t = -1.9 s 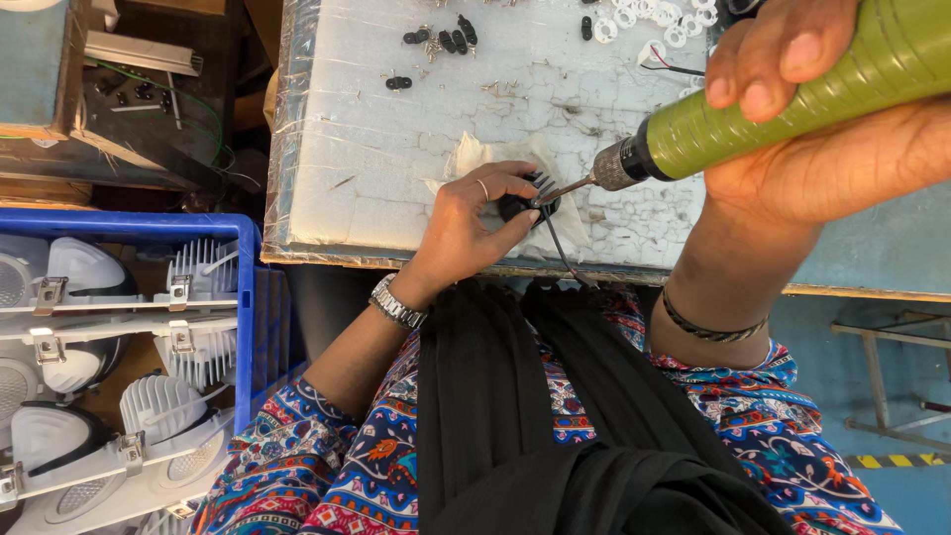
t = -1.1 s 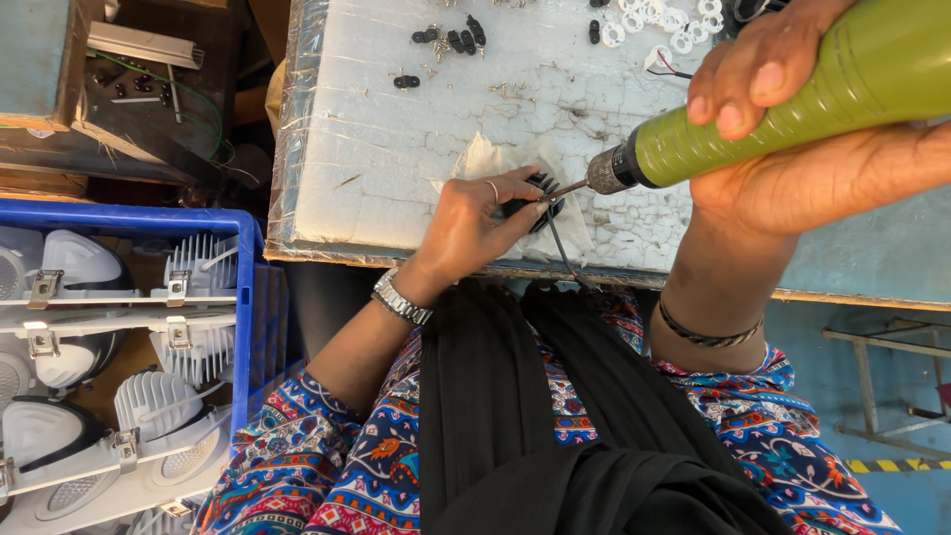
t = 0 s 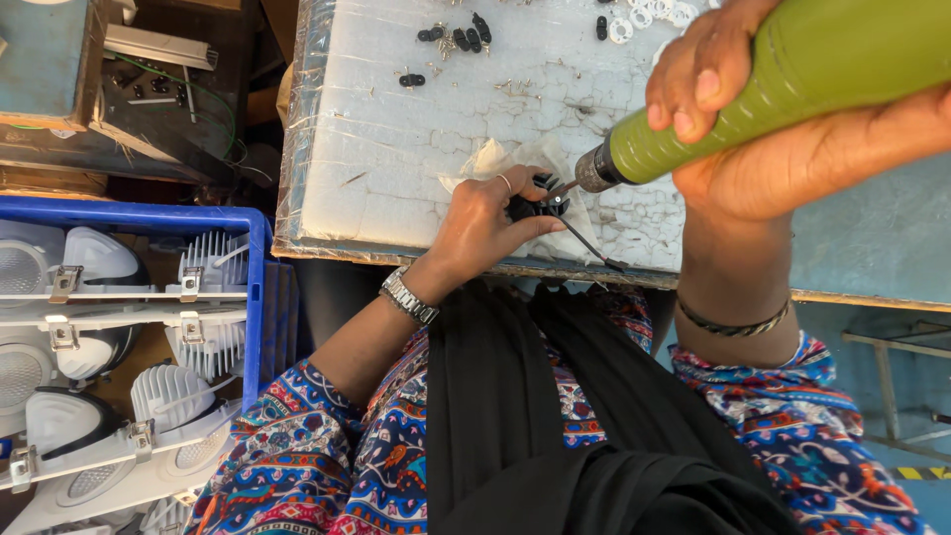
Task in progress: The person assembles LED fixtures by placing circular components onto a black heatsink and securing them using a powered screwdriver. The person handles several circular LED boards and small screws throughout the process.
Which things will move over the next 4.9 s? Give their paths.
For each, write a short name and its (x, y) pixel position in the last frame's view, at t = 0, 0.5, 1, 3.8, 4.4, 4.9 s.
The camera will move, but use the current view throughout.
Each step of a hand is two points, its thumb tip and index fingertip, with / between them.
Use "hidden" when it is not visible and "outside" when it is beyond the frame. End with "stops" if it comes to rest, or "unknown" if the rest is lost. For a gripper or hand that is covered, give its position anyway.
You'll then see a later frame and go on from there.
green powered screwdriver: (765, 89) (784, 88) (808, 92) (671, 83) hidden hidden
black finned heatsink with cable: (538, 199) (539, 201) (539, 202) (553, 210) (630, 145) (944, 150)
cream cloth rag: (502, 163) (502, 163) (502, 163) (502, 163) (502, 163) (549, 148)
left hand: (557, 226)/(541, 175) (558, 227)/(541, 179) (561, 227)/(536, 192) (559, 239)/(564, 155) (598, 175)/(593, 111) (587, 216)/(603, 191)
right hand: outside/(747, 95) outside/(713, 59) outside/(703, 58) (701, 30)/(701, 1) (608, 183)/(634, 109) (947, 193)/outside

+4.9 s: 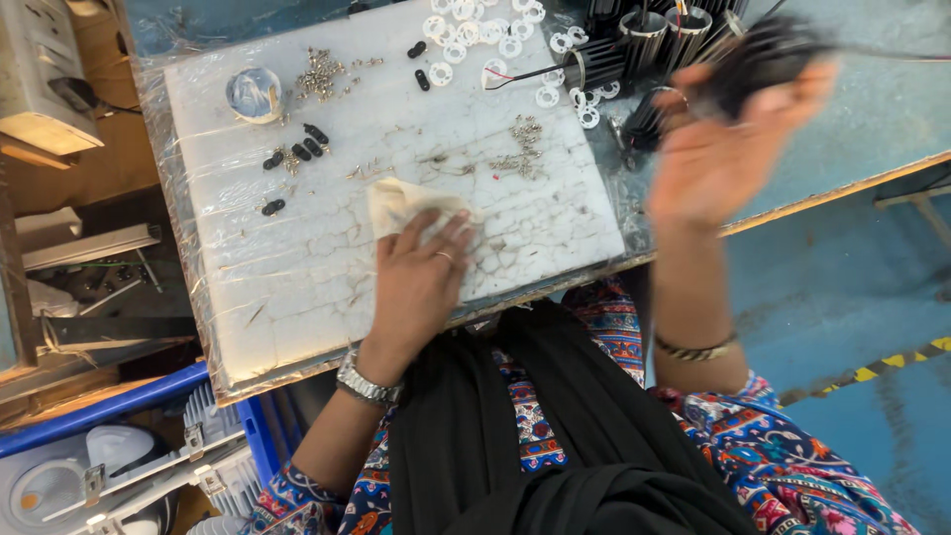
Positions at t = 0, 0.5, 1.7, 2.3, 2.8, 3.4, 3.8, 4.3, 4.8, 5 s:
black finned heatsink with cable: hidden hidden (824, 75) (404, 243) (397, 262) (401, 256) (416, 261) (429, 257) (435, 249) (432, 264)
cream cloth rag: (409, 208) (403, 185) (400, 174) (323, 258) stops
left hand: (463, 258)/(469, 229) (476, 281)/(463, 211) (475, 266)/(458, 215) (367, 279)/(346, 243) (404, 285)/(358, 239) (417, 276)/(371, 235) (435, 281)/(404, 225) (440, 281)/(419, 220) (433, 269)/(419, 217) (435, 279)/(418, 232)
right hand: (773, 110)/(802, 74) outside (868, 46)/(865, 22) (387, 271)/(396, 218) (399, 296)/(393, 250) (429, 262)/(435, 243) (437, 269)/(459, 261) (443, 254)/(455, 241) (443, 251)/(455, 240) (449, 261)/(464, 253)

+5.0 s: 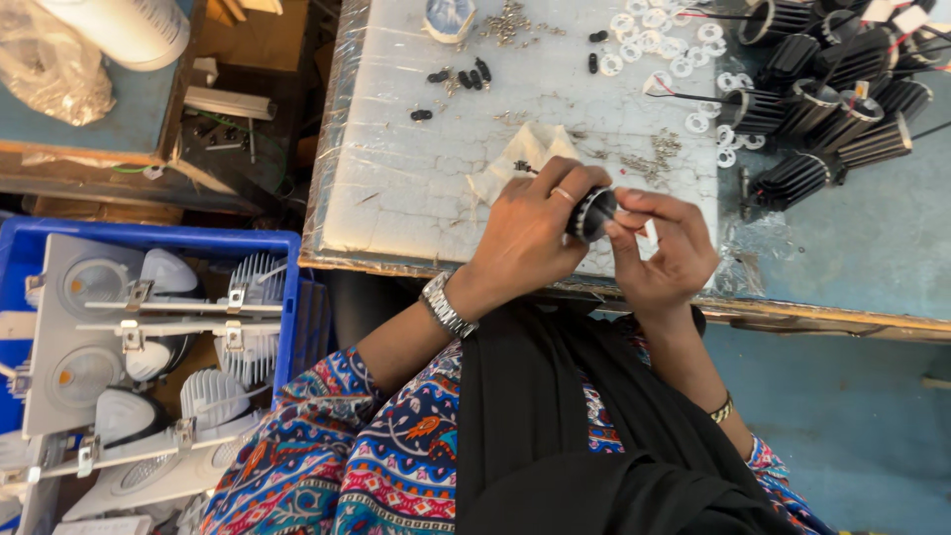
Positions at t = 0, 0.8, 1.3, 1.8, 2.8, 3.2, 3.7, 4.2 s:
black finned heatsink with cable: (591, 214) (578, 233) (578, 233) (575, 234) (676, 227) (715, 198) (675, 239) (639, 227)
left hand: (582, 231)/(603, 176) (594, 250)/(600, 199) (585, 252)/(595, 196) (582, 252)/(593, 200) (641, 266)/(646, 247) (657, 294)/(647, 287) (586, 253)/(590, 238) (577, 232)/(580, 221)
right hand: (607, 218)/(625, 215) (589, 230)/(609, 222) (582, 239)/(597, 230) (580, 234)/(597, 225) (719, 211)/(667, 183) (757, 178)/(719, 155) (658, 256)/(771, 184) (596, 236)/(730, 176)

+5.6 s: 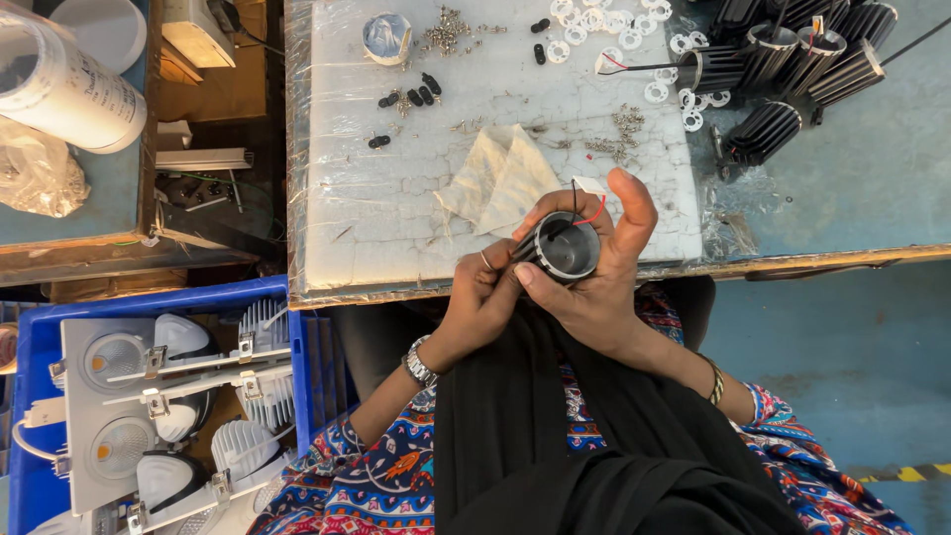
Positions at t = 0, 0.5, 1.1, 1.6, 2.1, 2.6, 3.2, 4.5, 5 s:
black finned heatsink with cable: (560, 248) (572, 256) (575, 267) (576, 268) (543, 255) (526, 217) (530, 223) (517, 207) (521, 199)
left hand: (525, 266)/(529, 274) (528, 277)/(527, 285) (529, 287)/(531, 286) (527, 288)/(537, 280) (500, 235)/(515, 211) (522, 208)/(530, 182) (536, 210)/(527, 200) (512, 216)/(505, 215) (515, 203)/(509, 208)
right hand: (522, 268)/(611, 181) (555, 274)/(630, 160) (565, 287)/(618, 170) (549, 291)/(613, 194) (511, 270)/(576, 199) (503, 243)/(546, 153) (512, 252)/(546, 150) (558, 165)/(562, 137) unknown

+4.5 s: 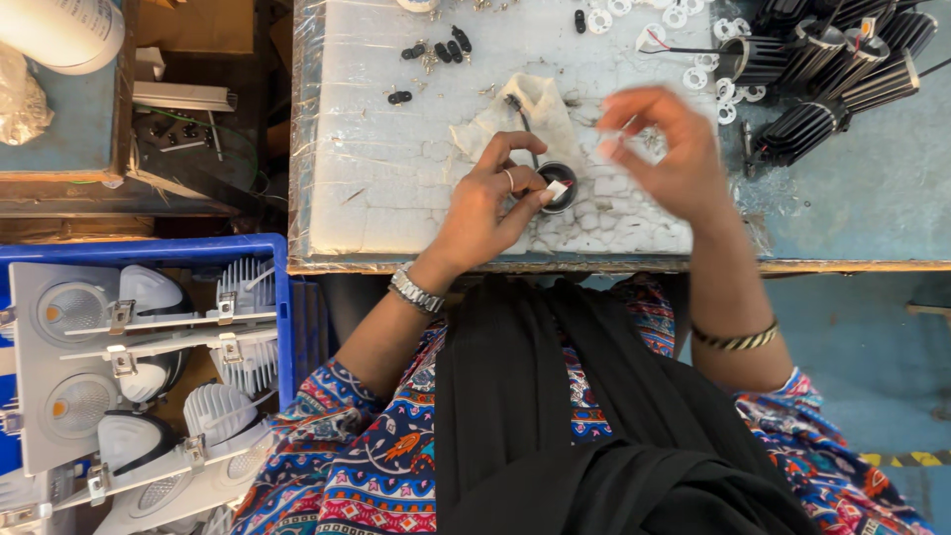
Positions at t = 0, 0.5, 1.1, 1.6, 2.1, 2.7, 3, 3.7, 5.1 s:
black finned heatsink with cable: (554, 187) (559, 179) (558, 183) (560, 190) (558, 189) (560, 191) (560, 195) (556, 193) (551, 211)
white plastic LED holder ring: hidden hidden (625, 27) (561, 170) (560, 180) (562, 180) (559, 182) (555, 182) (546, 196)
left hand: (547, 197)/(540, 195) (552, 182)/(544, 187) (551, 193)/(551, 184) (550, 187)/(547, 177) (552, 184)/(539, 183) (553, 188)/(552, 176) (551, 189)/(550, 179) (549, 180)/(541, 181) (535, 213)/(538, 199)

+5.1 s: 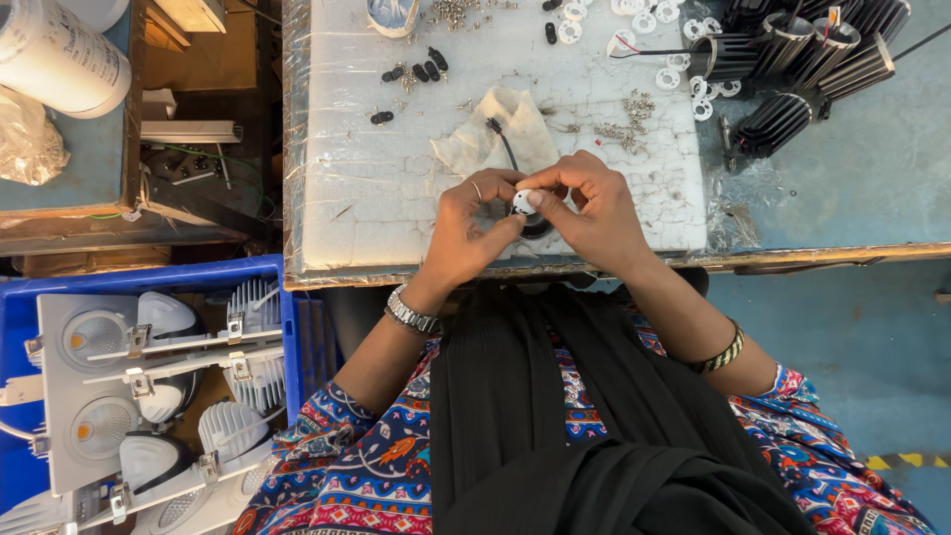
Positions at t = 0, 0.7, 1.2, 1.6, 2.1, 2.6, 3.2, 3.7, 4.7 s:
black finned heatsink with cable: (532, 217) (531, 221) (532, 216) (526, 214) (526, 214) (526, 214) (551, 220) (544, 220) (537, 231)
white plastic LED holder ring: (525, 202) (520, 201) (527, 192) (528, 194) (529, 191) (532, 193) (559, 209) (545, 205) (552, 234)
left hand: (516, 219)/(517, 206) (521, 218)/(504, 191) (520, 212)/(508, 204) (424, 202)/(407, 204) (387, 209)/(373, 222) (426, 198)/(418, 178) (549, 225)/(565, 181) (531, 214)/(538, 199) (532, 231)/(535, 226)
right hand: (528, 198)/(523, 187) (529, 200)/(523, 189) (534, 187)/(527, 178) (535, 190)/(527, 178) (533, 186)/(529, 174) (538, 188)/(532, 182) (566, 209)/(558, 200) (551, 207)/(549, 204) (557, 236)/(553, 231)

